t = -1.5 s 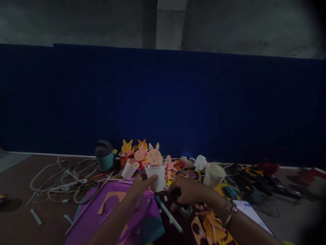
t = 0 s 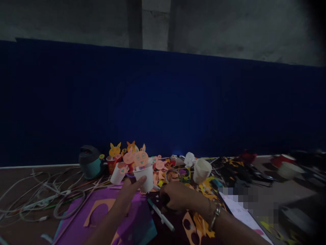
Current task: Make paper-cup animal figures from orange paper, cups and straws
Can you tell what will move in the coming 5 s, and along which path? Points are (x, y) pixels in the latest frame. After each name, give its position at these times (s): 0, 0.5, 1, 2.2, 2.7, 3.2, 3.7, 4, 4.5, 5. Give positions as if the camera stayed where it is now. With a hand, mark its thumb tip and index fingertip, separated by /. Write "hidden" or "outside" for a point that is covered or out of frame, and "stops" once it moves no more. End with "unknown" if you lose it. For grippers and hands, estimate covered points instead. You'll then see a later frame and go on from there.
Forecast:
white paper cup with peach bunny figure: (144, 176) (145, 176) (146, 176) (153, 180) (154, 183) (149, 171) (146, 163) (145, 165) stops
left hand: (145, 177)/(145, 171) (148, 178)/(145, 167) (146, 177)/(143, 167) (142, 175)/(139, 177) (143, 179)/(141, 178) (134, 169)/(133, 166) (131, 169)/(130, 167) (131, 169)/(130, 166) (137, 170)/(135, 165) (142, 236)/(145, 212)
right hand: (166, 209)/(162, 199) (158, 237)/(153, 218) (154, 214)/(152, 208) (157, 183)/(155, 172) (156, 186)/(154, 174) unknown

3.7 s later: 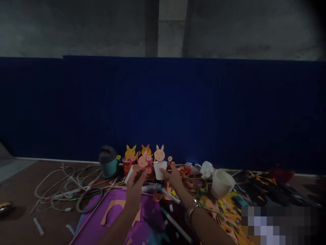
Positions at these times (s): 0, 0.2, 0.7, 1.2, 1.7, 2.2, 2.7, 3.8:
plain white paper cup: (222, 183) (222, 183) (222, 183) (222, 183) (222, 183) (220, 185) (204, 169) (136, 213)
black-handled scissors: (154, 226) (154, 226) (154, 226) (154, 226) (154, 226) (154, 226) (154, 226) (165, 223)
left hand: (147, 172)/(145, 170) (146, 173)/(145, 170) (153, 174)/(151, 168) outside/(159, 219) (155, 235)/(159, 220) (157, 241)/(162, 226) (155, 233)/(150, 208) (137, 215)/(134, 198)
right hand: (161, 169)/(164, 168) (162, 172)/(166, 168) (167, 175)/(169, 170) (166, 234)/(160, 218) (204, 187)/(200, 188) (217, 179)/(218, 173) (212, 183)/(209, 185) (167, 209)/(168, 212)

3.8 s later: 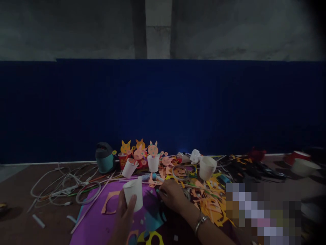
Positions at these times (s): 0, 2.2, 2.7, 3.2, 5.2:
black-handled scissors: (161, 205) (155, 203) (156, 203) (155, 203) (149, 208)
right hand: (161, 191)/(162, 194) (156, 214)/(157, 203) (158, 214)/(157, 201) (157, 215)/(157, 203) (149, 212)/(153, 211)

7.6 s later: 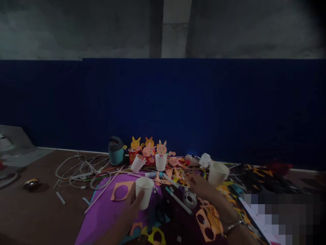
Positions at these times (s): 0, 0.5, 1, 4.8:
plain white paper cup: (144, 192) (147, 192) (146, 191) (141, 186)
thin wooden stick: hidden (190, 178) (195, 182) (144, 222)
left hand: (143, 188)/(144, 181) (152, 198)/(147, 183) (153, 199)/(146, 182) (146, 187)/(144, 182)
right hand: (191, 180)/(188, 182) (194, 183)/(186, 173) (189, 173)/(186, 173) (145, 236)/(140, 230)

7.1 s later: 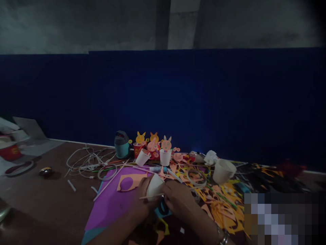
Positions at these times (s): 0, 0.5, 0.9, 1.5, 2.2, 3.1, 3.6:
plain white paper cup: hidden (155, 186) (145, 177) stops
thin wooden stick: (155, 196) (159, 191) (175, 176) (181, 182) (178, 178) (163, 194) (174, 212)
right hand: (167, 197)/(164, 195) (168, 195)/(166, 198) (179, 182)/(179, 179) (172, 201)/(163, 182) (185, 183)/(180, 180) (170, 200)/(166, 201) (165, 203)/(162, 203)

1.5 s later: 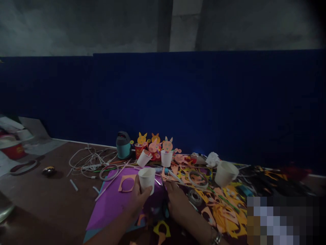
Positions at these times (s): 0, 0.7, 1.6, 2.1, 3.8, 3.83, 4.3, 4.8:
plain white paper cup: (147, 180) (145, 179) (145, 178) (147, 179) (151, 181) stops
thin wooden stick: (182, 183) (179, 179) (164, 195) (176, 214) (165, 209) (165, 209) (162, 195) (162, 195)
right hand: (173, 202)/(164, 183) (187, 185)/(182, 181) (172, 201)/(168, 202) (167, 204)/(164, 205) (158, 198)/(155, 203) (158, 197)/(155, 203) (158, 195)/(164, 206) (159, 195)/(165, 207)

